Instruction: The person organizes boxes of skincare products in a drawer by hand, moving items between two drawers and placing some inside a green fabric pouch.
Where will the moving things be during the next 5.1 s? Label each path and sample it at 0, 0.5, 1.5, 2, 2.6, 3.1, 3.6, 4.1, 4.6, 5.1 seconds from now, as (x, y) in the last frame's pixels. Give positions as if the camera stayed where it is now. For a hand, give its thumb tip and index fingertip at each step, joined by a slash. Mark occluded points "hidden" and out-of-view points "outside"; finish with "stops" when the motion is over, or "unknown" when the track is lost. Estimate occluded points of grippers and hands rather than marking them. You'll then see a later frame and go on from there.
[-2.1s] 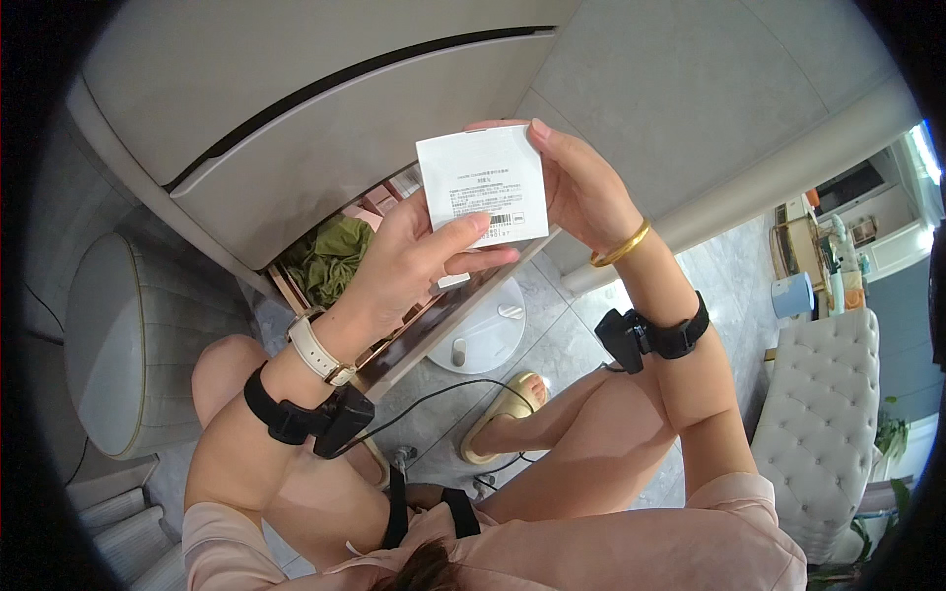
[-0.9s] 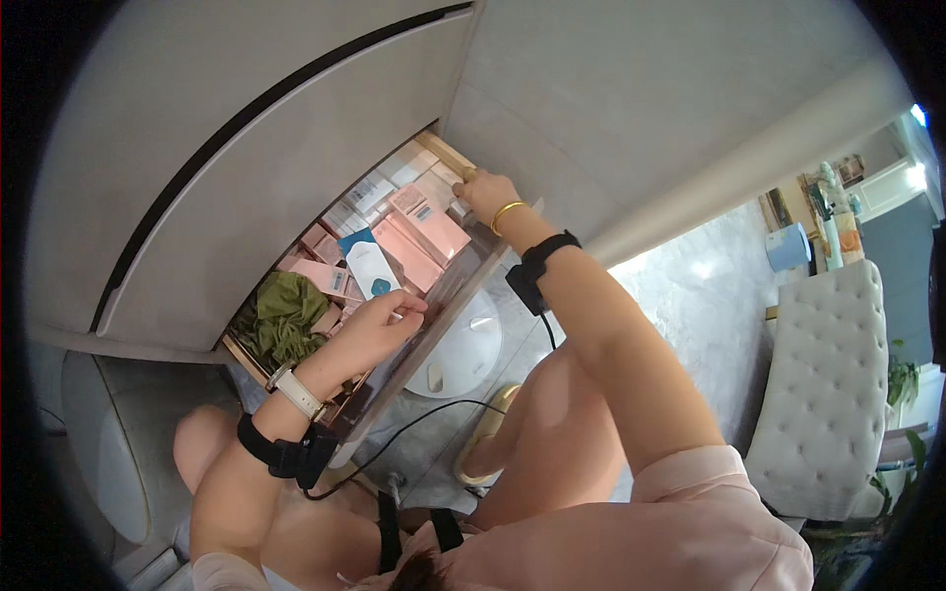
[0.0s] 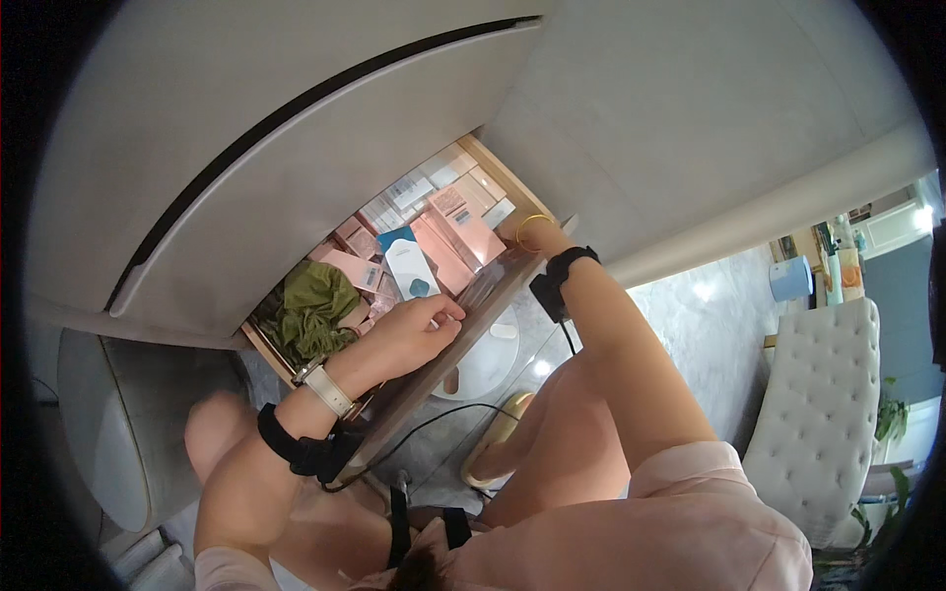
small white striped box: hidden hidden (447, 211) (454, 239) (506, 229) stops
long white and teal box: (408, 266) (408, 266) (408, 266) (408, 266) (408, 266) (408, 266) (418, 289) (537, 252) (514, 251) (510, 257)
left hand: (460, 328)/(457, 318) (468, 399)/(425, 385) (416, 258)/(392, 225) (430, 246)/(422, 230) (419, 249)/(433, 241) (402, 242)/(420, 232) (387, 228)/(403, 222) (402, 236)/(417, 233) (444, 275)/(455, 271) (468, 267)/(471, 266)
right hand: (501, 239)/(506, 243) (530, 253)/(537, 247) (462, 189)/(461, 202) (459, 224)/(464, 220) (500, 226)/(511, 238) (523, 229)/(532, 237) (406, 301)/(431, 235) (527, 216)/(535, 228) (516, 225)/(527, 237) (514, 241)/(517, 233)

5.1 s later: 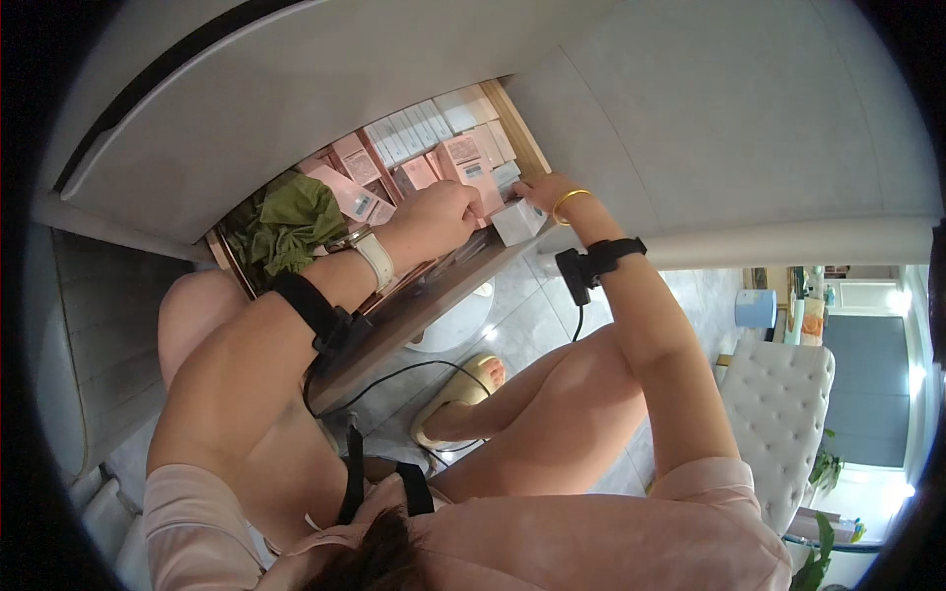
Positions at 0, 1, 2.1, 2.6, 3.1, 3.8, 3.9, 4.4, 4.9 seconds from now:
tall pink carton: (469, 173) (463, 178) (470, 180) (468, 180) (468, 179) (498, 169) (510, 161) (373, 251) (387, 255)
left hand: (471, 219)/(472, 219) (458, 216)/(485, 186) (434, 220)/(465, 187) (457, 235)/(470, 232) (458, 216)/(472, 207) (384, 175)/(387, 174) (386, 169)/(393, 176) (275, 153)/(326, 164) (285, 167)/(327, 175)
right hand: (513, 204)/(515, 196) (540, 208)/(536, 183) (510, 217)/(510, 194) (500, 232)/(504, 211) (485, 231)/(493, 206) (497, 157)/(520, 160) (517, 145)/(520, 159) (444, 200)/(451, 193) (405, 200)/(416, 184)

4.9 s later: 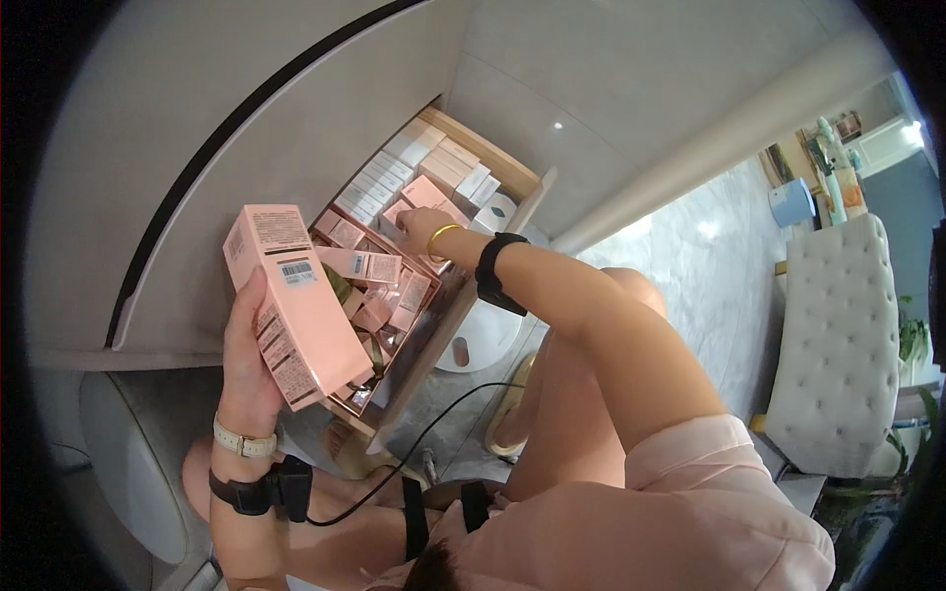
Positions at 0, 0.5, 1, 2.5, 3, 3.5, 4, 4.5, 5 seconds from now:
tall pink carton: (296, 304) (296, 293) (305, 284) (376, 332) (321, 287) (299, 283) (306, 277) (308, 267) (301, 271)
wrapped hexagonal beige puff: hidden hidden (399, 203) (421, 308) (421, 308) (414, 316) (426, 312) (442, 301) (442, 301)
pale blue blister pack: hidden hidden hidden (427, 199) (359, 225) (335, 221) (340, 217) (342, 206) (338, 205)
left hand: (257, 269)/(296, 259) (260, 253)/(298, 245) (273, 243)/(309, 240) (387, 311)/(397, 308) (314, 253)/(335, 246) (290, 245)/(316, 238) (297, 240)/(323, 230) (302, 230)/(328, 220) (288, 239)/(314, 225)
right hand: (398, 244)/(403, 226) (411, 257)/(385, 224) (431, 204)/(435, 191) (440, 181)/(456, 182) (388, 238)/(383, 238) (438, 317)/(402, 294) (447, 311)/(421, 291) (451, 266)/(448, 265) (425, 234)/(434, 205)

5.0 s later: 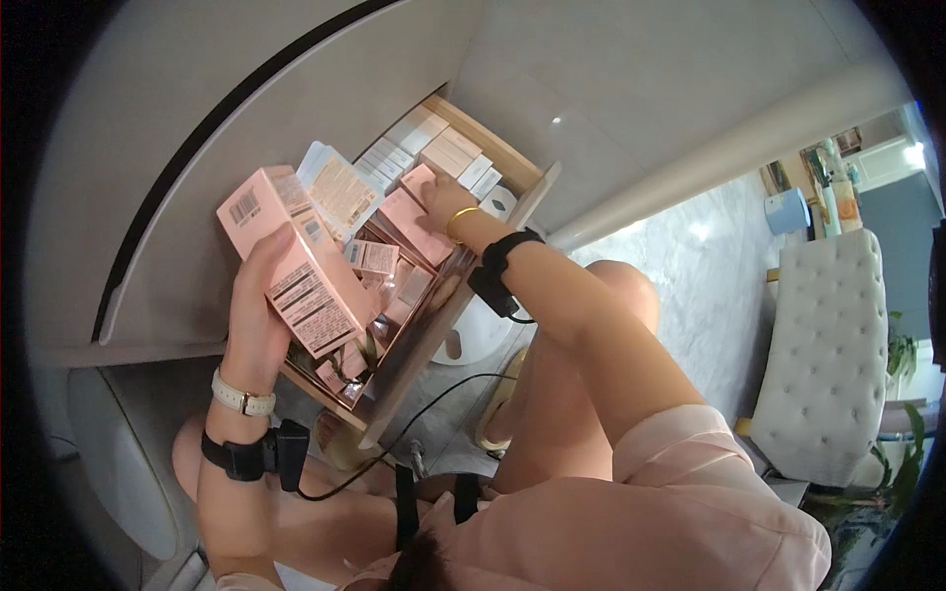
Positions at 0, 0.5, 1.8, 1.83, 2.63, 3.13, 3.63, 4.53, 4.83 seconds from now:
tall pink carton: (297, 262) (287, 265) (276, 253) (276, 254) (276, 255) (268, 265) (280, 254) (308, 268) (330, 286)
tall pink carton: (424, 186) (407, 194) (418, 189) (417, 187) (387, 170) (384, 158) (384, 158) hidden hidden
pale blue blister pack: (338, 192) (334, 195) (332, 177) (331, 176) (325, 184) (309, 197) (336, 184) (357, 192) (374, 212)
round beige makeup puff: hidden hidden hidden hidden hidden (408, 264) (413, 244) (384, 104) hidden
left hand: (285, 227)/(312, 213) (280, 234)/(306, 216) (263, 225)/(294, 198) (263, 226)/(293, 198) (252, 241)/(279, 217) (252, 243)/(277, 221) (275, 233)/(300, 208) (300, 244)/(327, 226) (330, 257)/(357, 243)
right hand: (422, 223)/(432, 194) (395, 235)/(433, 173) (412, 181)/(479, 158) (412, 180)/(479, 158) (407, 168)/(398, 140) (418, 213)/(417, 198) (414, 244)/(417, 231) (440, 115)/(435, 113) unknown

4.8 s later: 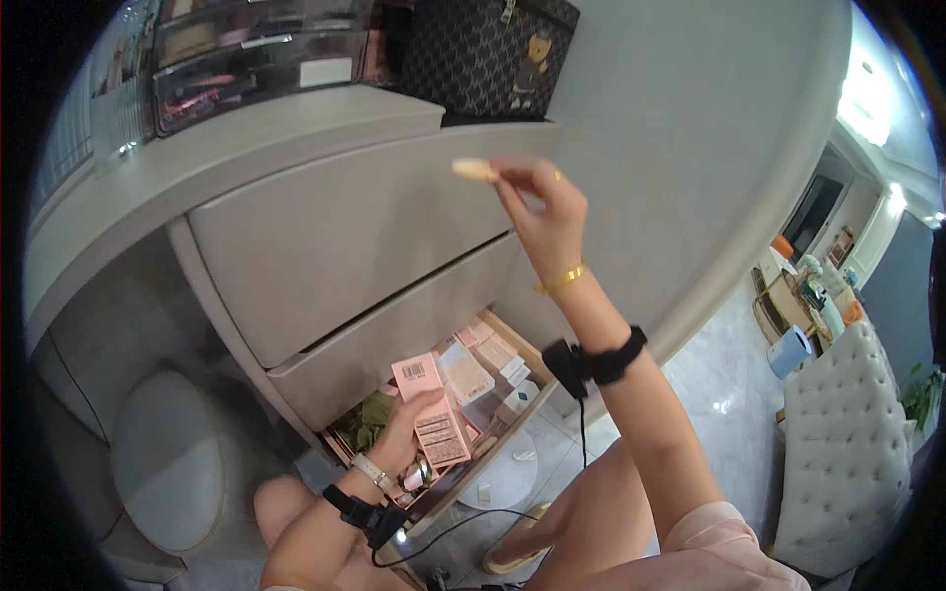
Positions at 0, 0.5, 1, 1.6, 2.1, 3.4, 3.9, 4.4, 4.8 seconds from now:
long white and teal box: (521, 389) (521, 389) (521, 389) (521, 389) (521, 389) (510, 405) (506, 406) (521, 389) (515, 392)
tall pink carton: (432, 409) (425, 397) (396, 391) (410, 379) (411, 378) (419, 379) stops
tall pink carton: hidden hidden (451, 351) (446, 368) (454, 361) (466, 374) stops
pale blue blister pack: (464, 374) (452, 350) (419, 350) (437, 341) (440, 340) (447, 346) stops
left hand: (438, 392)/(449, 390) (426, 376)/(447, 379) (394, 360)/(408, 356) (416, 353)/(424, 350) (417, 352)/(425, 351) (424, 351)/(433, 350) (433, 353)/(441, 353) stops
right hand: (504, 182)/(509, 168) (498, 188)/(496, 159) (470, 361)/(457, 343) (462, 357)/(458, 338) (470, 366)/(464, 329) (485, 408)/(487, 404) (516, 415)/(501, 399) (506, 428)/(499, 419) (501, 432)/(496, 433)

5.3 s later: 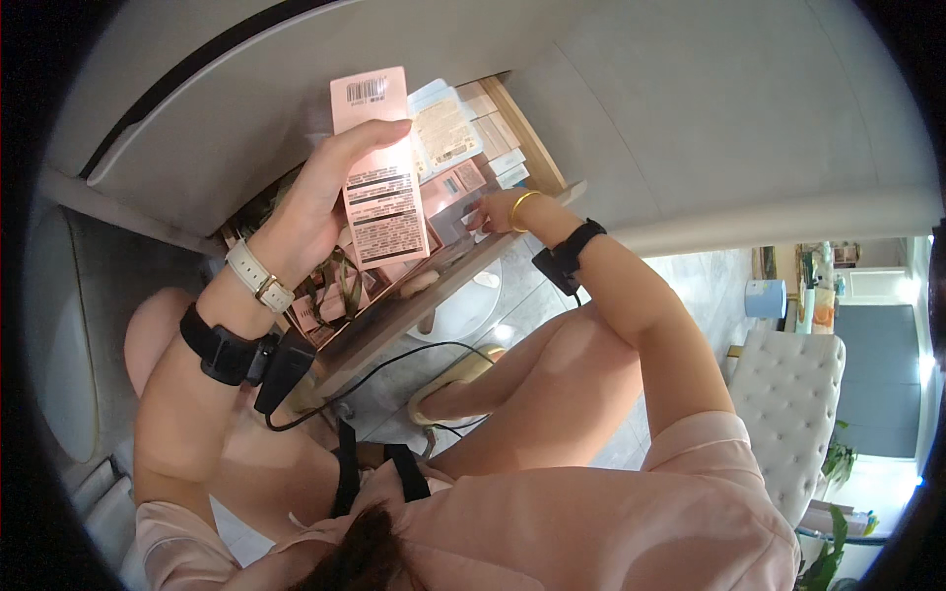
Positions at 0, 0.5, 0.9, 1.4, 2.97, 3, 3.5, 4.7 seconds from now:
tall pink carton: (380, 168) (403, 188) (409, 196) (443, 208) (432, 188) (435, 189) (464, 192) (463, 193)
pale blue blister pack: (442, 130) (461, 168) (574, 133) (551, 168) (557, 179) (559, 182) (556, 177) (559, 190)
wooden drawer with gray front: (443, 288) (443, 288) (443, 288) (443, 288) (443, 288) (443, 288) (443, 288) (424, 262)
left hand: (403, 119)/(415, 130) (425, 153)/(433, 165) (437, 183)/(429, 190) (449, 192)/(447, 153) (422, 182)/(422, 129) (421, 182)/(420, 130) (461, 248)/(462, 193) (400, 288)/(432, 240)
right hand: (484, 229)/(477, 225) (471, 142)/(461, 159) (579, 135)/(584, 129) (566, 166)/(575, 146) (562, 173)/(568, 150) (562, 174)/(568, 152) (560, 168)/(564, 142) (569, 187)/(567, 176)

